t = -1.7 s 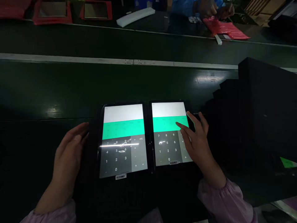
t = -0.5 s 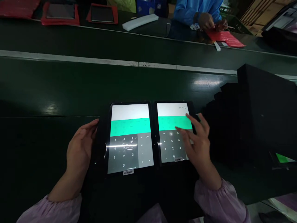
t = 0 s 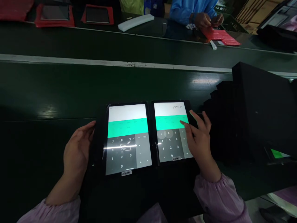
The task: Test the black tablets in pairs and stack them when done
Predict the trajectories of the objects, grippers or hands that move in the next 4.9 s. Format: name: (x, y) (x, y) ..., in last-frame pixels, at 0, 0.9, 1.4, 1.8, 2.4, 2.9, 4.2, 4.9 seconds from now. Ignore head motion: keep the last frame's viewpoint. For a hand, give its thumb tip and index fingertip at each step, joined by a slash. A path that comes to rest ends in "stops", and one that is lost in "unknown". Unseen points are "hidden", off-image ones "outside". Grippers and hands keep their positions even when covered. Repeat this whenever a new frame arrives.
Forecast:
left hand: (86, 127)/(91, 125) (94, 124)/(101, 118) (110, 134)/(106, 118) (113, 136)/(106, 120) (104, 132)/(106, 121) (96, 118)/(103, 111) (104, 121)/(107, 112) (109, 121)/(107, 111)
right hand: (186, 125)/(177, 123) (140, 127)/(136, 127) (139, 131)/(133, 131) (133, 134)/(128, 133) (140, 129)/(136, 127) (168, 115)/(165, 113) (159, 143)/(155, 139) (172, 124)/(167, 119)

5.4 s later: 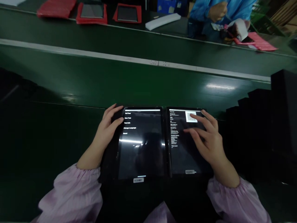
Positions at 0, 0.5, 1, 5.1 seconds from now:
right hand: (188, 130)/(181, 131) (189, 126)/(184, 118) (196, 128)/(187, 125) unknown

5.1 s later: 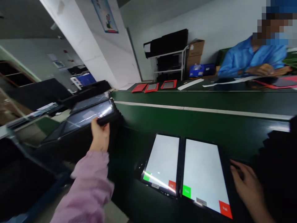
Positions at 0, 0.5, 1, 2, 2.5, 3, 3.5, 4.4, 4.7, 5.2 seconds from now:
black tray holding two tablets: hidden hidden (174, 171) (178, 163) stops

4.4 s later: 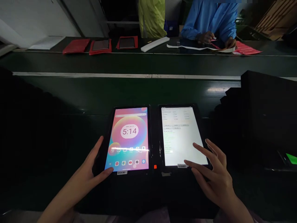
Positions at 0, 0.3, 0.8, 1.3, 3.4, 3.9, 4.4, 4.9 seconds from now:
left hand: (113, 161)/(100, 137) (110, 160)/(100, 138) (106, 157)/(95, 137) (108, 158)/(99, 134) unknown
right hand: (193, 163)/(185, 162) (188, 165)/(179, 166) (181, 165)/(173, 165) (187, 163)/(177, 163) (179, 160)/(171, 160) (184, 154)/(178, 155) (197, 130)/(191, 127) (195, 130)/(188, 127)

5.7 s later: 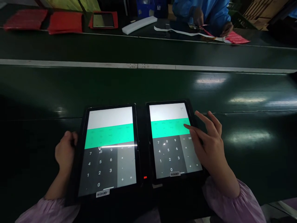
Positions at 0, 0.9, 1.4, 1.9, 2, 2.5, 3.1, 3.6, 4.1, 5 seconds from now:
left hand: (75, 138)/(73, 143) (71, 136)/(73, 144) (74, 138)/(72, 143) (73, 121)/(85, 118) (71, 120)/(86, 118) (73, 135)/(87, 123) (90, 142)/(85, 120) (87, 143)/(86, 120) (84, 142)/(86, 120) (88, 119)/(90, 103)
right hand: (192, 130)/(183, 125) (188, 133)/(179, 131) (187, 132)/(179, 127) (184, 132)/(175, 128) (169, 137)/(160, 131) (126, 136)/(126, 130) (104, 157)/(100, 151) (125, 137)/(125, 131) (120, 140)/(119, 133) (182, 131)/(173, 121)

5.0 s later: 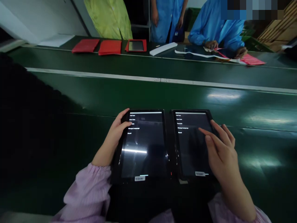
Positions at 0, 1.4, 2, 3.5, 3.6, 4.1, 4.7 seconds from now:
right hand: (207, 136)/(197, 129) (205, 137)/(198, 131) (180, 139)/(175, 133) unknown

